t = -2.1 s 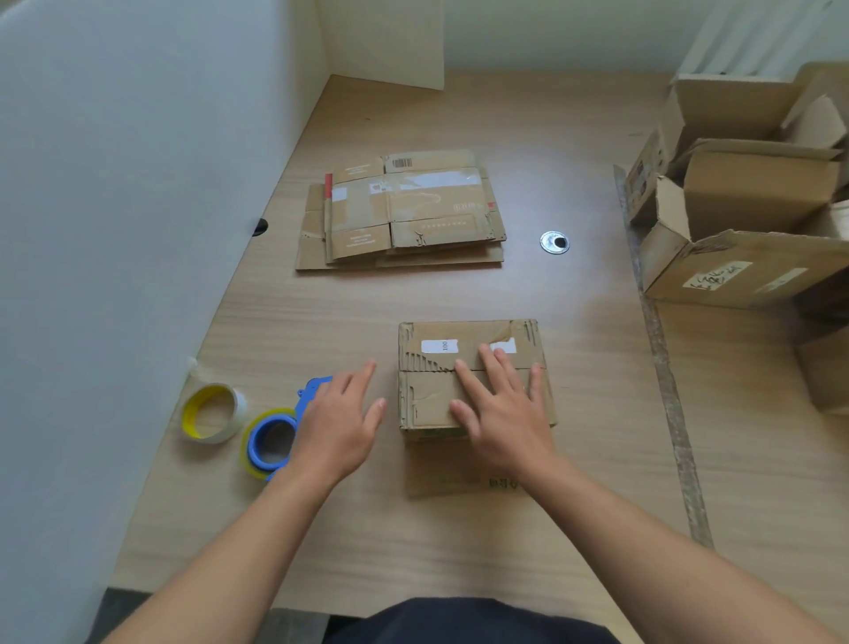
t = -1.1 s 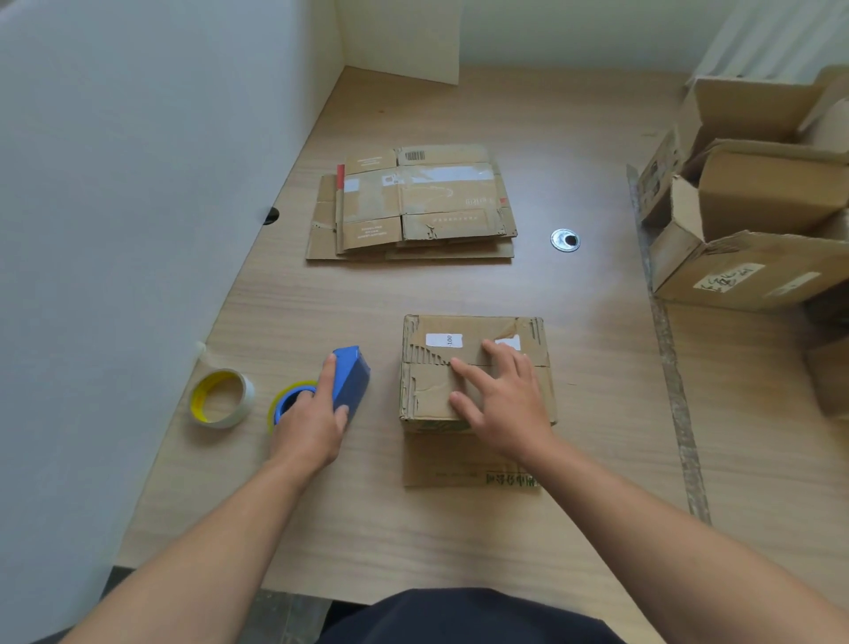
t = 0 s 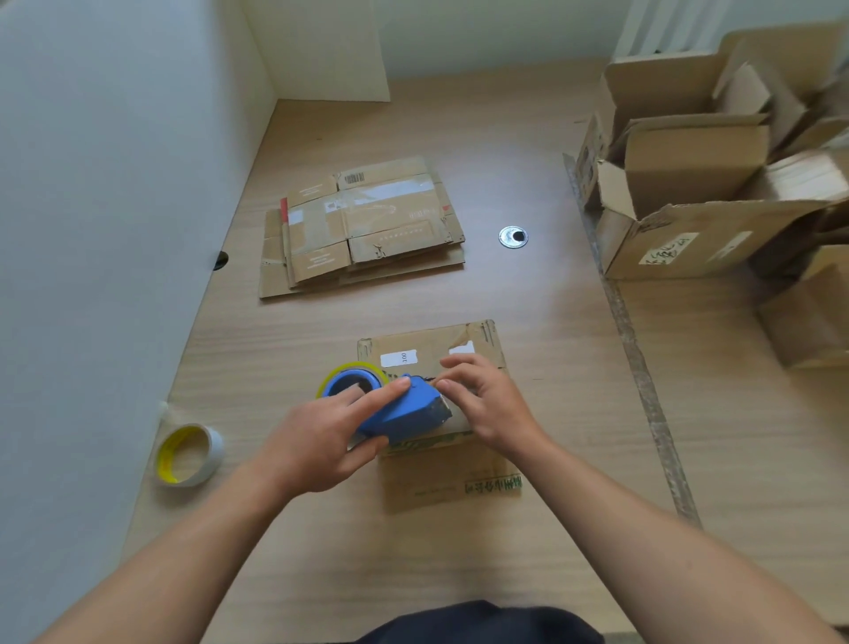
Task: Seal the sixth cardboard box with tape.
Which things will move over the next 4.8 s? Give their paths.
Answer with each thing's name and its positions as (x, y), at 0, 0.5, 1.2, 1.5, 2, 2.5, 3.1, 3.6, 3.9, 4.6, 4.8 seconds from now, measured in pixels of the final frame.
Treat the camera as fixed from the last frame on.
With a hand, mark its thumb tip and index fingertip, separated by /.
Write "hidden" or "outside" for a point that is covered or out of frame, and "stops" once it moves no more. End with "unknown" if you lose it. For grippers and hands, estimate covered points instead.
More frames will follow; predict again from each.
blue tape dispenser: (386, 405) (406, 393) (407, 390) (409, 391) (409, 391) (407, 383) (290, 391) (257, 406) (269, 418) (296, 456) (299, 464)
left hand: (385, 437)/(405, 374) (401, 423)/(425, 360) (403, 421)/(429, 362) (403, 420)/(428, 361) (405, 419)/(429, 359) (393, 400)/(428, 341) (298, 387)/(339, 352) (267, 403)/(311, 383) (279, 414)/(313, 404) (300, 446)/(334, 425) (303, 455)/(336, 429)
right hand: (439, 382)/(432, 385) (492, 361)/(491, 374) (532, 355)/(540, 361) (520, 366)/(526, 370) (510, 352)/(512, 358) (491, 350)/(497, 366) (495, 350)/(489, 359) (492, 349)/(487, 359) (491, 348)/(486, 360) (427, 409)/(444, 360) (429, 409)/(449, 356)

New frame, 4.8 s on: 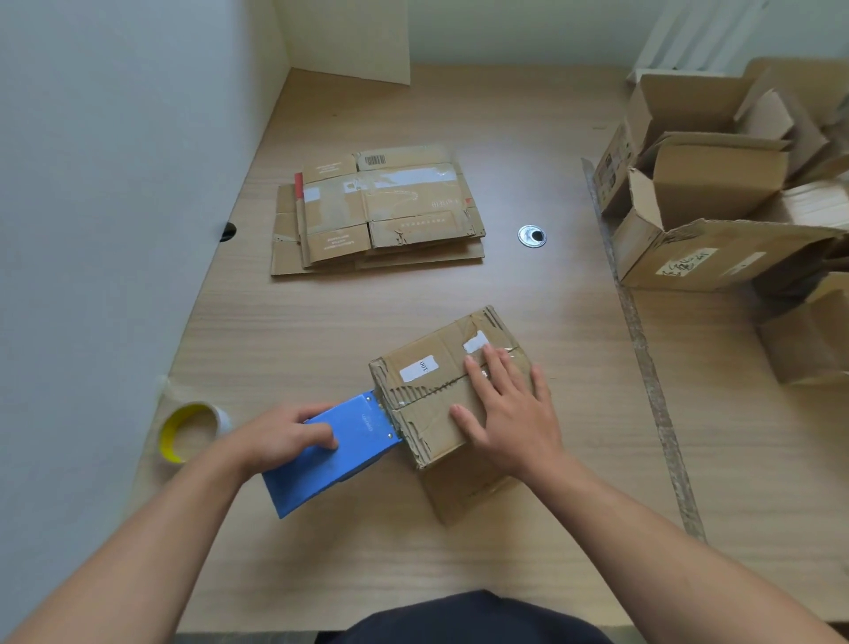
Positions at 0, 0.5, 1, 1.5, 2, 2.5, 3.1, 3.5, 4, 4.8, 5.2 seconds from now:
small cardboard box with green print and white labels: (458, 397) (462, 396) (461, 397) (463, 398) (469, 398) (474, 398) (468, 374) (464, 371) (458, 365) (434, 349) (434, 349)
blue tape dispenser: (330, 451) (348, 462) (350, 464) (351, 465) (370, 473) (339, 491) (323, 461) (316, 441) (318, 414) (308, 385) (312, 399)
left hand: (331, 442)/(361, 417) (349, 454)/(379, 421) (367, 442)/(383, 422) (369, 436)/(375, 435) (383, 440)/(373, 438) (346, 458)/(338, 428) (329, 429)/(325, 401) (324, 410)/(325, 382) (323, 386)/(324, 356) (321, 415)/(330, 359) (320, 431)/(330, 373)
right hand: (456, 402)/(475, 350) (463, 395)/(497, 328) (459, 392)/(494, 331) (455, 393)/(464, 344) (457, 393)/(467, 345) (450, 401)/(446, 363) (403, 430)/(417, 393) (415, 415)/(414, 369) (428, 408)/(416, 368) (378, 378)/(367, 349) (369, 380)/(360, 386)

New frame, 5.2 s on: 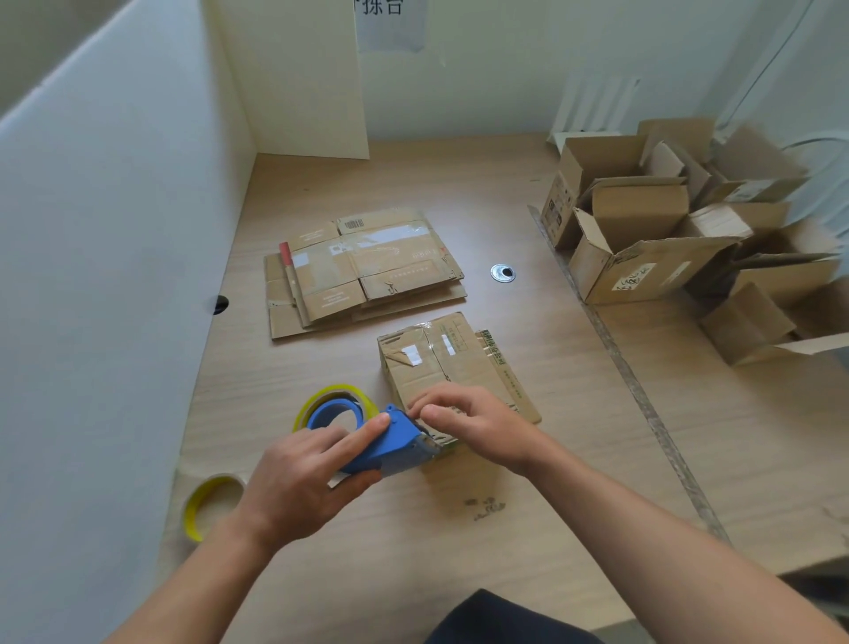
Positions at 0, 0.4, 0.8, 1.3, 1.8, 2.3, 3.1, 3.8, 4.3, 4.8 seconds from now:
small cardboard box with green print and white labels: (444, 382) (444, 382) (444, 382) (444, 382) (444, 382) (444, 382) (439, 377) (440, 370) (435, 372) (442, 363)
blue tape dispenser: (367, 434) (408, 460) (396, 480) (405, 470) (405, 466) (403, 463) (401, 461) (370, 471) (345, 465) (363, 438)
left hand: (378, 464)/(382, 406) (403, 470)/(415, 404) (413, 460)/(431, 433) (427, 446)/(439, 433) (429, 441)/(432, 438) (426, 438)/(431, 435) (424, 439)/(430, 432) (386, 450)/(390, 419) (356, 442)/(354, 407) (375, 421)/(365, 384)
right hand: (418, 407)/(406, 416) (449, 412)/(448, 428) (528, 404)/(530, 425) (522, 404)/(522, 426) (515, 399)/(515, 420) (517, 400)/(518, 427) (503, 407)/(511, 399) (477, 413)/(460, 392) (481, 419)/(461, 392) (492, 418)/(465, 396)

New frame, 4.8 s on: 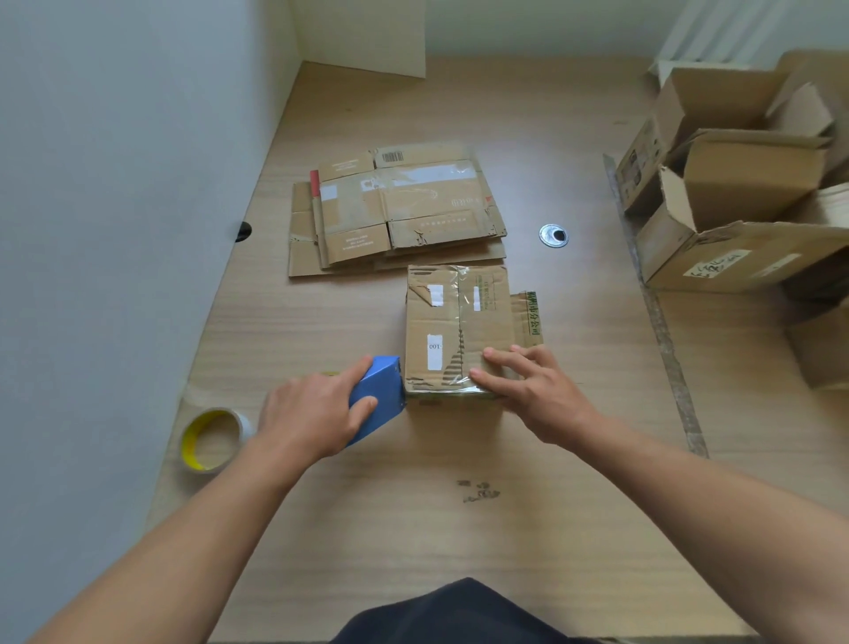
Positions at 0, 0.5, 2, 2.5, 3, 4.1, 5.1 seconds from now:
small cardboard box with green print and white labels: (459, 333) (459, 339) (484, 361) (494, 355) (449, 347) (455, 345) (455, 345)
blue tape dispenser: (357, 402) (366, 400) (314, 415) (314, 410) (324, 408) (353, 409) (396, 437)
left hand: (372, 387)/(369, 344) (376, 383)/(369, 345) (315, 387)/(301, 349) (315, 384)/(299, 345) (325, 384)/(310, 341) (364, 442)/(378, 388) (385, 453)/(412, 382)
right hand: (504, 402)/(477, 375) (485, 400)/(473, 357) (457, 401)/(460, 338) (419, 412)/(430, 359) (432, 420)/(422, 393) (425, 394)/(401, 387) (465, 381)/(458, 396)

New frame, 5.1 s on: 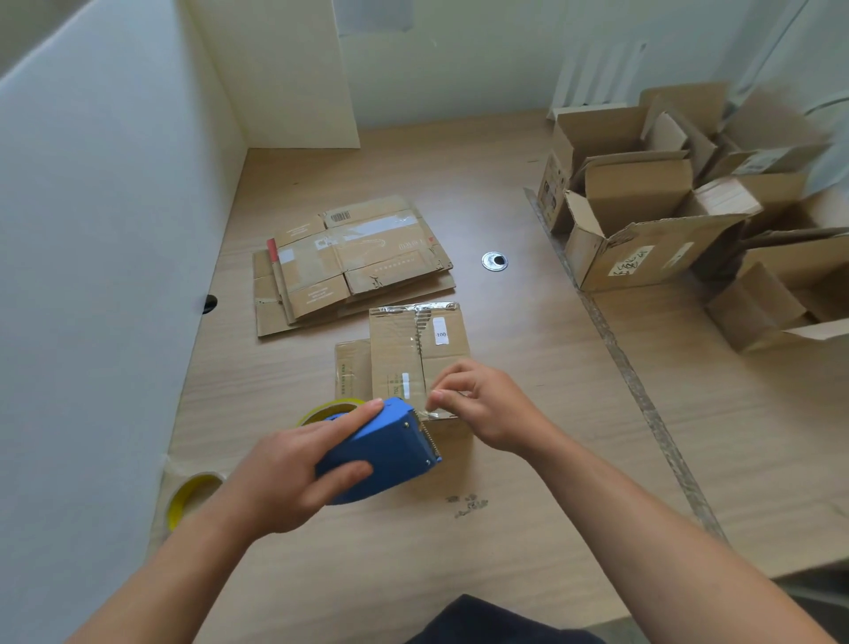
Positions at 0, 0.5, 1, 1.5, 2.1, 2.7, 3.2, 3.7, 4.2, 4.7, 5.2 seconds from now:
small cardboard box with green print and white labels: (418, 368) (418, 368) (418, 368) (418, 368) (411, 361) (411, 358) (408, 357) (407, 352) (411, 351) (410, 374) (417, 380)
blue tape dispenser: (371, 449) (304, 445) (319, 430) (324, 429) (325, 430) (321, 436) (285, 449) (332, 419) (328, 421) (265, 472) (266, 476)
left hand: (364, 466)/(378, 397) (329, 424)/(347, 400) (343, 410)/(357, 397) (351, 410)/(358, 396) (351, 410)/(361, 392) (338, 418)/(357, 399) (301, 429)/(315, 401) (339, 402)/(334, 378) (354, 410)/(339, 383) (293, 472)/(259, 426) (334, 433)/(310, 406)
right hand: (429, 394)/(426, 409) (485, 389)/(490, 414) (482, 402)/(483, 423) (482, 412)/(492, 426) (472, 405)/(479, 396) (415, 424)/(405, 384) (409, 414)/(404, 385) (405, 405)/(393, 374) (403, 403)/(391, 377) (420, 421)/(396, 392) (455, 405)/(464, 359)

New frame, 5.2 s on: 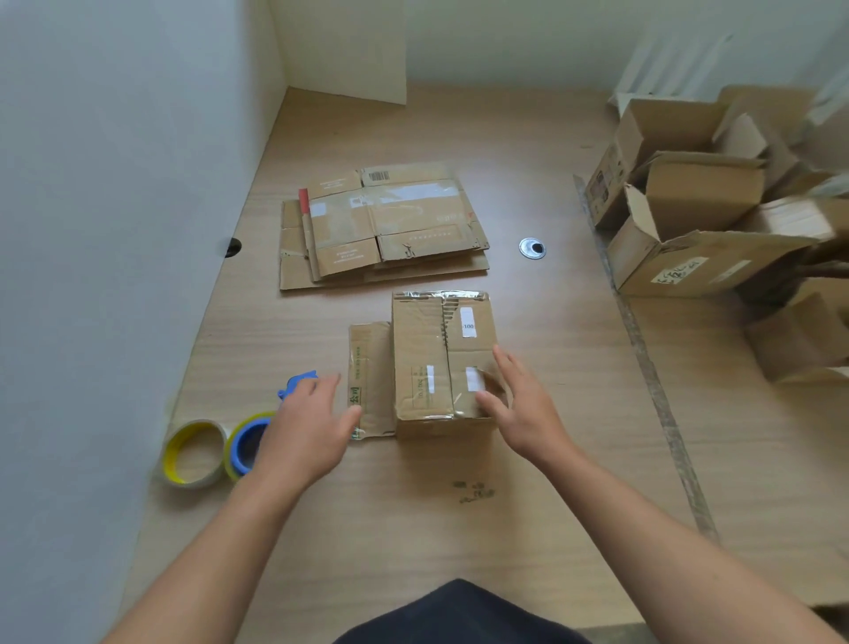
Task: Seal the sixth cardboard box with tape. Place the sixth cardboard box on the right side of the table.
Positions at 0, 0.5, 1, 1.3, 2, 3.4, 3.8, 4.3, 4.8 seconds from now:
small cardboard box with green print and white labels: (444, 361) (453, 362) (450, 361) (454, 363) (455, 349) (461, 384) (452, 396) (455, 394) (454, 388)
left hand: (353, 401)/(330, 369) (417, 395)/(397, 367) (418, 397)/(394, 371) (396, 390)/(372, 369) (393, 362)/(396, 327) (354, 367)/(390, 380) (392, 405)/(376, 375) (433, 452)/(416, 378) (435, 409)/(400, 355)
right hand: (479, 392)/(495, 346) (496, 380)/(493, 383) (455, 401)/(487, 389) (454, 420)/(512, 373) (526, 366)/(521, 397) (548, 359)/(521, 367) (501, 390)/(526, 367) (480, 357)/(510, 302) (464, 351)/(503, 307)

